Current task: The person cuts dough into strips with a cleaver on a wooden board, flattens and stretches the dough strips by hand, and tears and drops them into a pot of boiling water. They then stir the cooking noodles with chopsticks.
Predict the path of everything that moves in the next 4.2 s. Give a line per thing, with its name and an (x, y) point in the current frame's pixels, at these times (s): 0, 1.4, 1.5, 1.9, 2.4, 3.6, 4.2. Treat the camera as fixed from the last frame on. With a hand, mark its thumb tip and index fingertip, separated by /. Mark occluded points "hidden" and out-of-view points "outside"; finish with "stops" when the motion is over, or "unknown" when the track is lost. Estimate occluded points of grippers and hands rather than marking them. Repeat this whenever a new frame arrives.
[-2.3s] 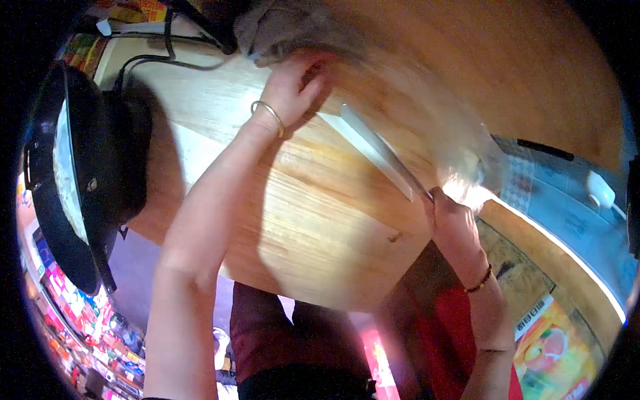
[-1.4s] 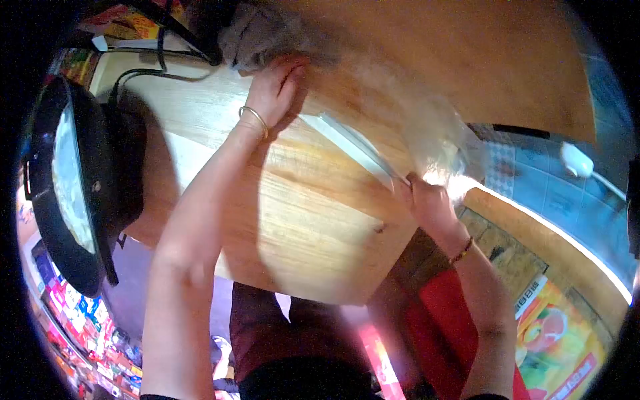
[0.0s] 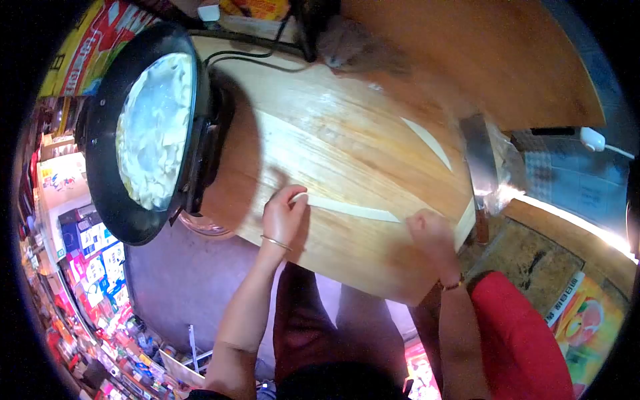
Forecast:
long white dough strip: (352, 210) (350, 210) (349, 210) (342, 205) (339, 204) stops
left hand: (305, 196)/(301, 188) (265, 197)/(260, 184) (260, 194)/(256, 182) (258, 192)/(255, 176) stops
right hand: (412, 220)/(418, 220) (291, 163)/(311, 137) (294, 165)/(312, 139) (319, 167)/(337, 145) (341, 174)/(357, 151) (268, 169)/(279, 141) (257, 174)/(266, 146)

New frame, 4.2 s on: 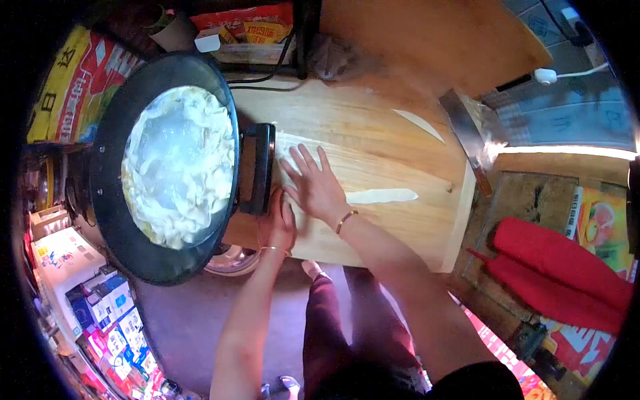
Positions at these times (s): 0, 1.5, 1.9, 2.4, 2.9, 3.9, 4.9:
long white dough strip: (360, 197) (373, 195) (359, 231) (265, 328) (144, 324) (133, 318) (142, 304)
left hand: (287, 206)/(281, 189) (321, 203)/(312, 203) (353, 238)/(344, 220) (251, 336)/(251, 321) (129, 326)/(142, 317) (114, 295)/(148, 297) (123, 284)/(134, 279)
right hand: (289, 184)/(290, 157) (359, 194)/(354, 172) (372, 235)/(366, 234) (268, 335)/(274, 331) (149, 328)/(159, 324) (128, 319)/(133, 311) (145, 317)/(158, 317)

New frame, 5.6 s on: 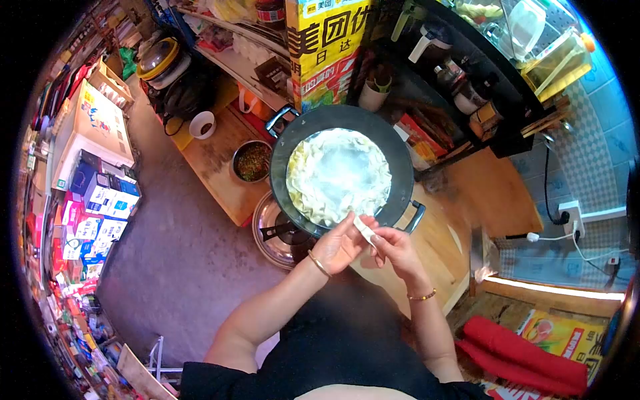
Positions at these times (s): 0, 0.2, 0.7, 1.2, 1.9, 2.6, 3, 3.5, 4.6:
long white dough strip: (364, 231) (361, 228) (365, 222) (367, 218) (374, 228) (370, 227) (361, 219) stops
left hand: (349, 214)/(365, 217) (338, 198)/(346, 199) (352, 203)/(362, 205) (342, 198)/(360, 205) (347, 195)/(369, 212) (357, 211)/(374, 219) (337, 187)/(347, 190) (342, 191)/(350, 194) (344, 197)/(355, 202)
right hand: (374, 236)/(368, 238) (381, 244)/(379, 249) (375, 232)/(369, 233) (377, 227)/(369, 230) (379, 224)/(369, 222) (374, 224)/(366, 225) (379, 238)/(376, 243) (376, 239)/(373, 245) (372, 238)/(369, 244)

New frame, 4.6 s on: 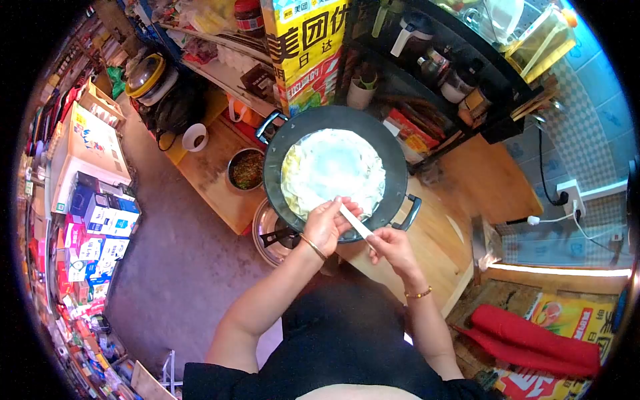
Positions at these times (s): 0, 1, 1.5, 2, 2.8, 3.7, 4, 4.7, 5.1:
long white dough strip: (356, 222) (363, 237) (361, 223) (356, 224) (358, 224) (365, 235) (359, 227) (359, 226) (351, 217)
left hand: (337, 197)/(349, 201) (359, 220)/(371, 224) (330, 194)/(342, 196) (333, 198)/(344, 199) (330, 199)/(344, 201) (352, 218)/(370, 224) (338, 204)/(346, 205) (343, 211)/(353, 209) (328, 197)/(337, 191)

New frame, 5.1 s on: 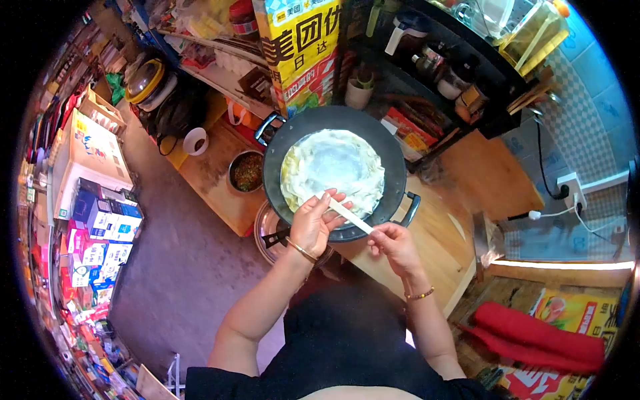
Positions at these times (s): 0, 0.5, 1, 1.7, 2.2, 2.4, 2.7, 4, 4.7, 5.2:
short tapered dough strip: (458, 225) (458, 225) (460, 224) (437, 259) stops
left hand: (326, 196)/(335, 190) (318, 161)/(317, 166) (447, 235)/(446, 229) (399, 237)/(399, 230) (389, 237)/(390, 227) stops
right hand: (375, 232)/(370, 232) (422, 209)/(418, 207) (465, 232)/(471, 228) (455, 264)/(458, 265) (446, 239)/(456, 232) (446, 238)/(456, 231) (441, 240)/(451, 233) (429, 230)/(438, 221) (430, 227)/(440, 219) (437, 236)/(444, 229)

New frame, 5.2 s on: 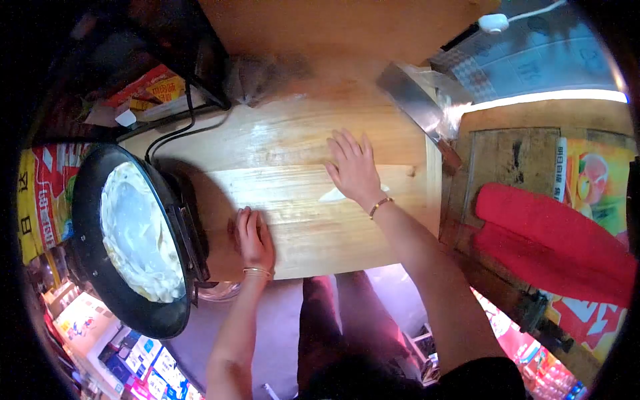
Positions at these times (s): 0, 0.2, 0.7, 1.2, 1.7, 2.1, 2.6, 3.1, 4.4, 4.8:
short tapered dough strip: (354, 192) (350, 191) (355, 189) (355, 186) (344, 192) (342, 196) (327, 258) (198, 378) (152, 381) (153, 387)
left hand: (262, 226)/(255, 213) (261, 225)/(255, 213) (261, 226)/(256, 213) (264, 232)/(258, 221) (321, 207)/(313, 195) (334, 201)/(329, 188) (313, 264)/(309, 251) (190, 384)/(195, 375) (134, 376)/(138, 366) (124, 378)/(133, 372)
right hand: (328, 166)/(333, 144) (334, 165)/(337, 142) (350, 168)/(353, 143) (302, 180)/(304, 153) (352, 187)/(354, 172) (350, 192)/(355, 188) (327, 265)/(317, 246) (206, 383)/(211, 374) (157, 387)/(160, 379) (167, 393)/(174, 389)

